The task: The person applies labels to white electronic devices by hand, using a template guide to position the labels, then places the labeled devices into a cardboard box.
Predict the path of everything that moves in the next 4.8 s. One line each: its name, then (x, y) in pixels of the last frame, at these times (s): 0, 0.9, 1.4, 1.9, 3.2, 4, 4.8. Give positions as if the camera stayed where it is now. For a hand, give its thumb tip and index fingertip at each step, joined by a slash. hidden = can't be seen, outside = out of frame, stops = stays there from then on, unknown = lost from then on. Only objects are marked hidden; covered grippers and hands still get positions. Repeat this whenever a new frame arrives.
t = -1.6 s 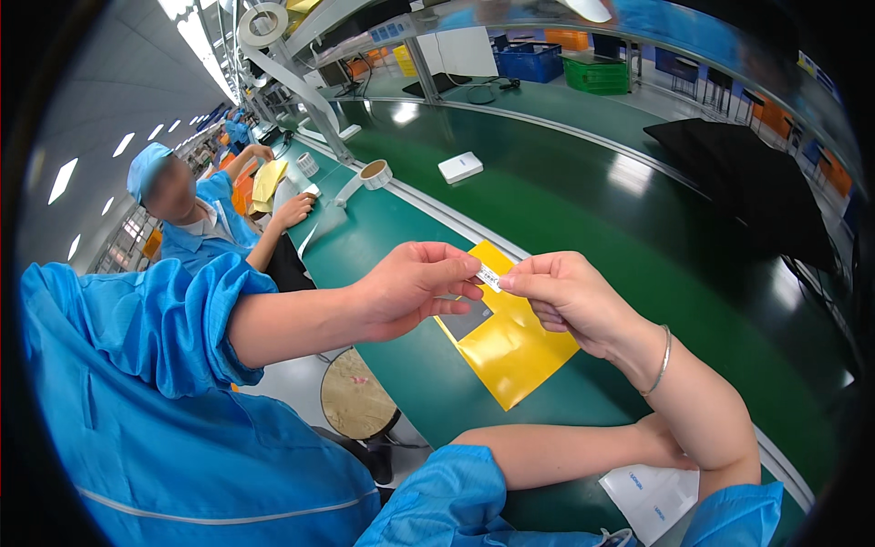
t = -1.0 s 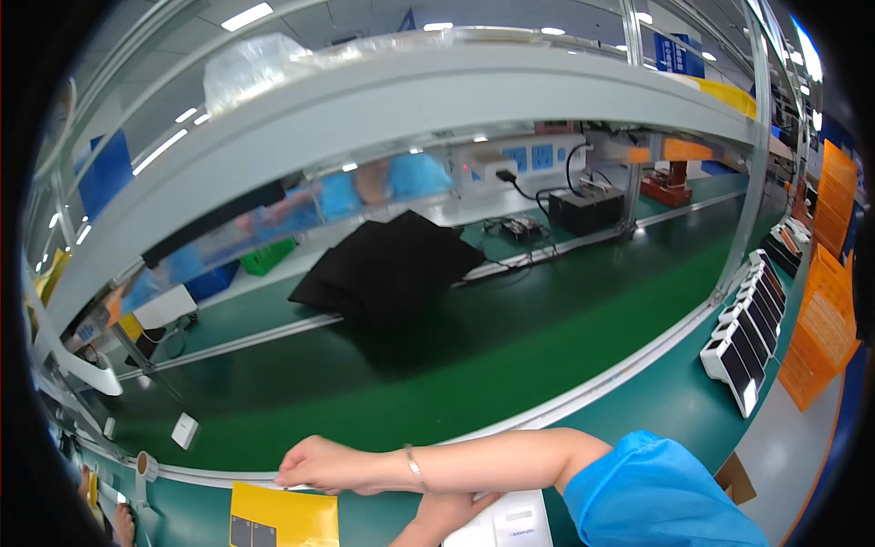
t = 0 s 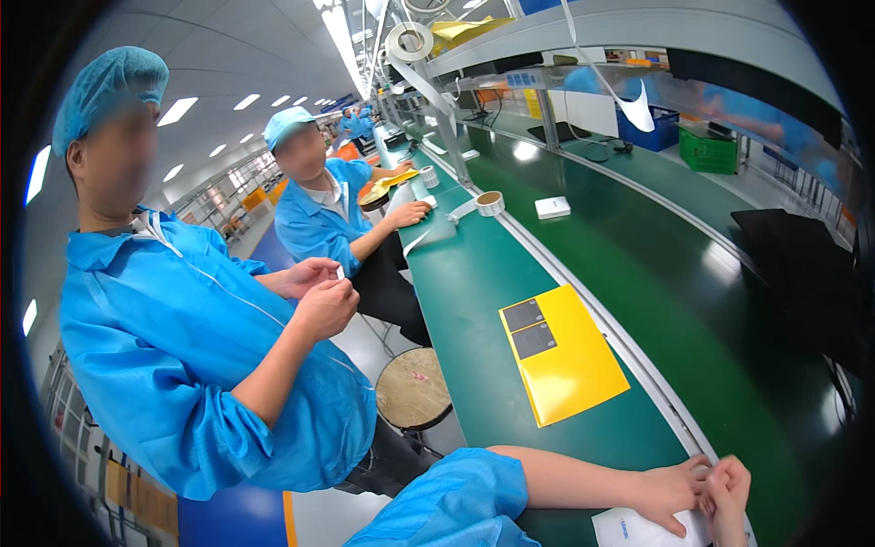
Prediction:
white cloth with blue logos: (648, 529) (643, 525) (654, 532) (653, 536) (666, 519) (668, 513) (684, 480)
left hand: (671, 534)/(699, 506) (671, 526)/(700, 501) (671, 528)/(705, 500) (669, 534)/(706, 504) (690, 484)/(720, 451) (670, 465)/(691, 444) (695, 454)/(713, 402)
right hand: (710, 471)/(713, 478) (687, 519)/(695, 535) (678, 531)/(689, 542) (674, 535)/(683, 544) outside outside (720, 493)/(747, 457)

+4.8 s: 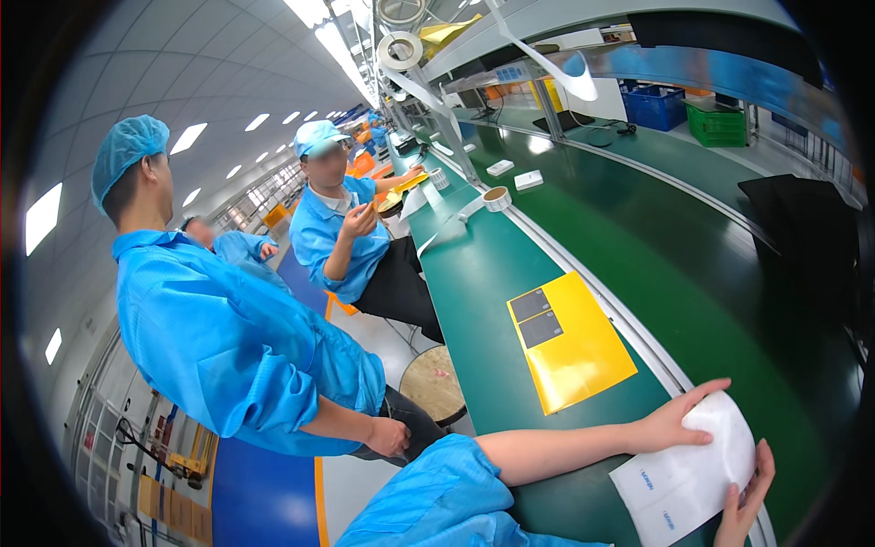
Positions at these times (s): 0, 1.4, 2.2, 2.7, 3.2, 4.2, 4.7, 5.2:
white cloth with blue logos: (688, 468) (716, 427) (729, 412) (726, 413) (716, 422) (711, 428) (728, 419) (711, 441)
left hand: (708, 440)/(727, 384) (709, 416)/(714, 417) (698, 412)/(703, 405) (700, 412)/(708, 399) (706, 409)/(714, 403) (699, 425)/(714, 415) (703, 422)/(713, 420) (699, 438)/(709, 433)
right hand: (734, 483)/(764, 444) (747, 477)/(771, 442) (759, 470)/(781, 435) (720, 488)/(765, 437) (729, 482)/(774, 433) (728, 479)/(749, 445) (730, 484)/(759, 446) (733, 485)/(761, 436)

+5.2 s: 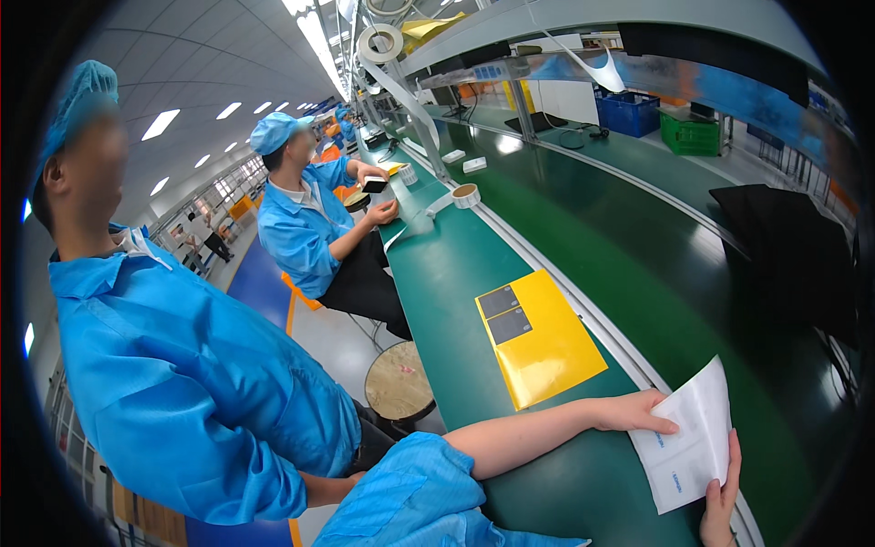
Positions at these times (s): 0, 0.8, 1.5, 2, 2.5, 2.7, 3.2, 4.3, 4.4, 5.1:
right hand: (712, 478)/(737, 431) (699, 484)/(725, 438) (695, 489)/(712, 447) (694, 492)/(711, 448) (693, 489)/(715, 445) (693, 492)/(712, 454) (690, 454)/(702, 431) (730, 464)/(734, 441) (734, 464)/(737, 443) (713, 443)/(712, 424)

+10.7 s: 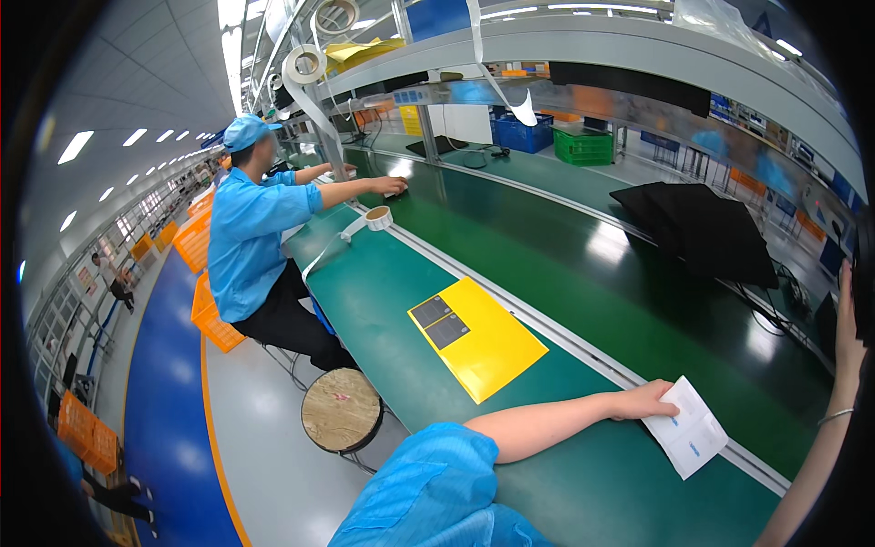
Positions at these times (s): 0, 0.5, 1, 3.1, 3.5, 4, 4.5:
white cloth with blue logos: (681, 425) (678, 425) (670, 437) (677, 436) (705, 436) (702, 409) (694, 442)

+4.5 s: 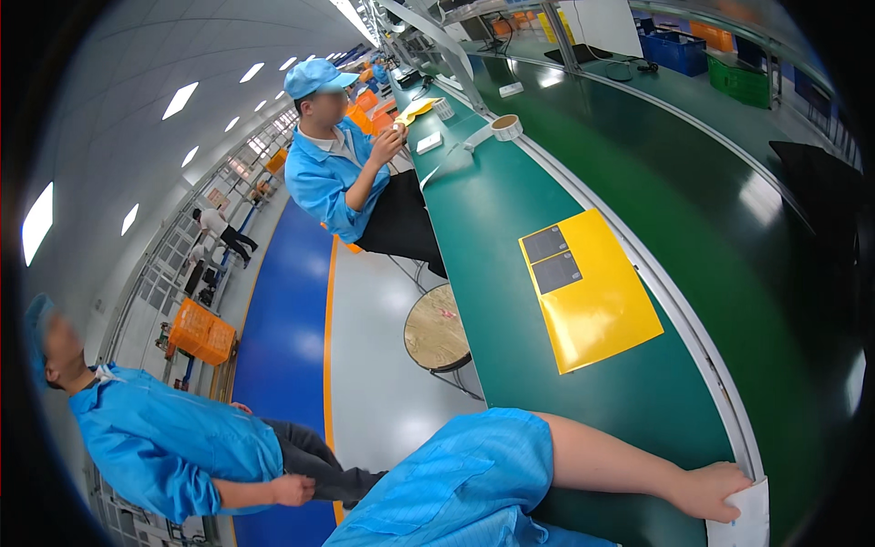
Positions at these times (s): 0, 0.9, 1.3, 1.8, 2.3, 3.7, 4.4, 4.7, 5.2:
white cloth with blue logos: (742, 518) hidden hidden hidden hidden (779, 437) (771, 443) (766, 446) (772, 435)
left hand: (729, 511)/(732, 503) (714, 423)/(719, 411) (645, 343)/(655, 341) (644, 339)/(656, 339) (714, 408)/(729, 390) (765, 439)/(790, 416) (763, 415)/(771, 424) (759, 416)/(766, 428) (755, 427)/(762, 418)
right hand: (633, 537)/outside (610, 536)/(620, 536) (617, 538)/(623, 529) (611, 528)/(622, 516) (621, 527)/(630, 518) (629, 543)/(658, 545) outside outside outside

